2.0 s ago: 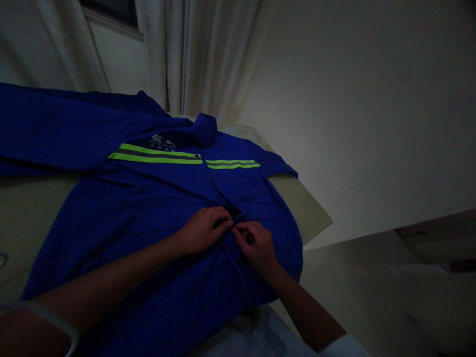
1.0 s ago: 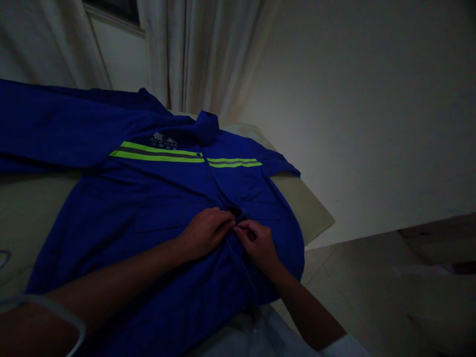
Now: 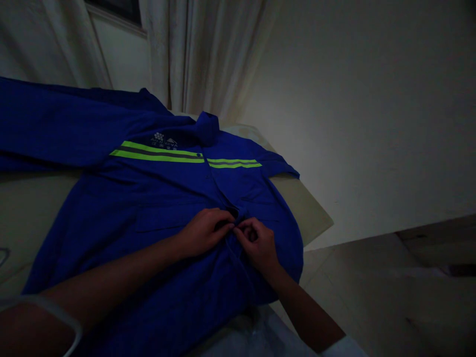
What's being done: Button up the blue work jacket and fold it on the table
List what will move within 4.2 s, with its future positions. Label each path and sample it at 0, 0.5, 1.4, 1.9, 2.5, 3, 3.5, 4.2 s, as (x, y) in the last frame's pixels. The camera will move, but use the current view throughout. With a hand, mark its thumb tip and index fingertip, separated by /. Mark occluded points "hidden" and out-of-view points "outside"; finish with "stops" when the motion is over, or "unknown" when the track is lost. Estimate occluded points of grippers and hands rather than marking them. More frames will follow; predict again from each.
left hand: (232, 225)/(234, 230) (235, 219)/(236, 225) (222, 218)/(225, 216) (229, 235)/(232, 235) (232, 232)/(228, 233) stops
right hand: (235, 229)/(237, 230) (236, 228)/(240, 228) (294, 244)/(295, 234) (245, 233)/(247, 225) (244, 232)/(238, 228) (242, 234)/(237, 230) (242, 229)/(238, 230) (237, 232)/(234, 231)

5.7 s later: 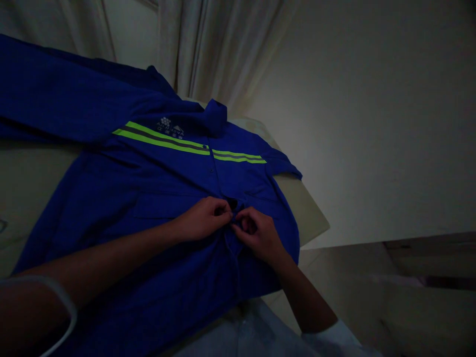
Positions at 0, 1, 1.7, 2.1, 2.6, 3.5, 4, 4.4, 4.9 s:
left hand: (234, 215)/(229, 223) (218, 220)/(224, 224) (220, 200)/(221, 200) (223, 200)/(223, 200) (224, 199)/(220, 199) (221, 199)/(219, 200) (222, 195)/(221, 198) stops
right hand: (233, 227)/(236, 221) (241, 203)/(229, 195) (239, 195)/(238, 195) (233, 197)/(231, 195) (233, 198)/(230, 197) (228, 200)/(224, 197) (228, 200)/(228, 195) stops

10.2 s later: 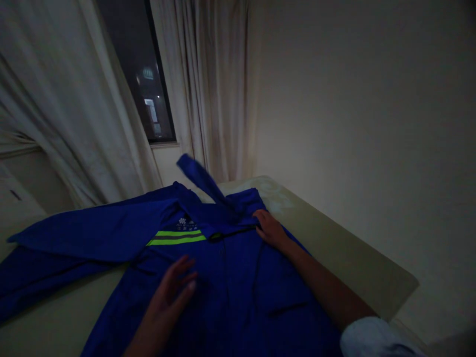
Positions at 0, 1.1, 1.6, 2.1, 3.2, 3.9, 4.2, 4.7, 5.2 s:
blue work jacket with reflective stripes: (219, 273) (232, 271) (215, 278) (217, 274) (226, 261) (221, 243) (227, 260) (221, 269) (207, 207)
left hand: (193, 281)/(189, 259) (162, 214)/(165, 215) unknown
right hand: (258, 228)/(250, 219) (273, 224)/(266, 220) (269, 229)/(250, 223) (270, 231)/(251, 222) (268, 210)/(270, 201) (263, 193)/(265, 188) (261, 201)/(267, 187) (325, 275)/(322, 255) (299, 153)/(293, 156)

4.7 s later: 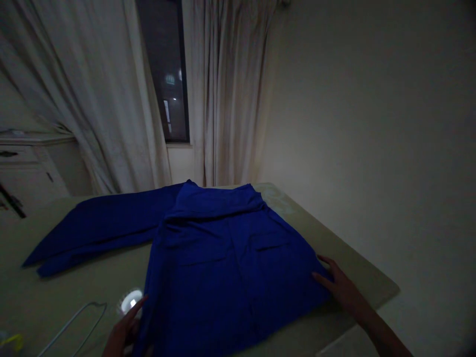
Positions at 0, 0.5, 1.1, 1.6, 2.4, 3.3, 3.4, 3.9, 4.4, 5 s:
blue work jacket with reflective stripes: (227, 258) (224, 201) (235, 219) (262, 245) (277, 200) stops
blue work trousers: (108, 221) (108, 221) (108, 221) (108, 221) (128, 219) (212, 277) (217, 268) (230, 219) (240, 274) (232, 265)
right hand: (316, 272)/(316, 257) (301, 166)/(297, 168) (279, 216)/(275, 218) (232, 297)/(233, 260) (244, 245)/(243, 237) (267, 221)/(270, 211) (270, 210)/(273, 199) (296, 208)/(291, 204) (300, 230)/(295, 230) (210, 220)/(208, 219)

